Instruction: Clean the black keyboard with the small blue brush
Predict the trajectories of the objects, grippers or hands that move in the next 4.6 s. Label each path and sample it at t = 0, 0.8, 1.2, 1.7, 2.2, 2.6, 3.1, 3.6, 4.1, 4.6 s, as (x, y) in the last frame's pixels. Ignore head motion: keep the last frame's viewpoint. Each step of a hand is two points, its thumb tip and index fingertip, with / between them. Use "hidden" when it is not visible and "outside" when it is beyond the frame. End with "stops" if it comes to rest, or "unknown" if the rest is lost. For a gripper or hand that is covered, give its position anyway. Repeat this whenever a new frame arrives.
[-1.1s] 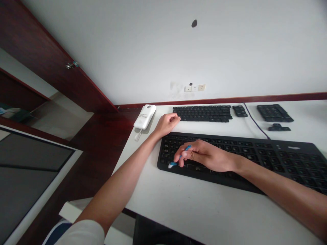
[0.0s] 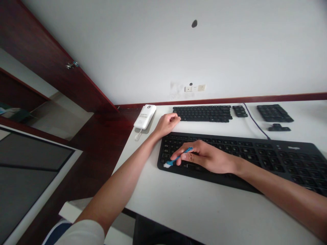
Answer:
small blue brush: (178, 158) (169, 164) (171, 164) (180, 163) (191, 153) (196, 156) (192, 158) (194, 156) (191, 156) (196, 151)
right hand: (181, 156)/(172, 161) (170, 167)/(160, 168) (169, 163)/(162, 169) (176, 165)/(172, 169) (187, 157)/(186, 163) (190, 161)/(195, 164) (191, 162)/(188, 165) (191, 162)/(188, 164) (190, 160)/(187, 161) (197, 155)/(194, 156)

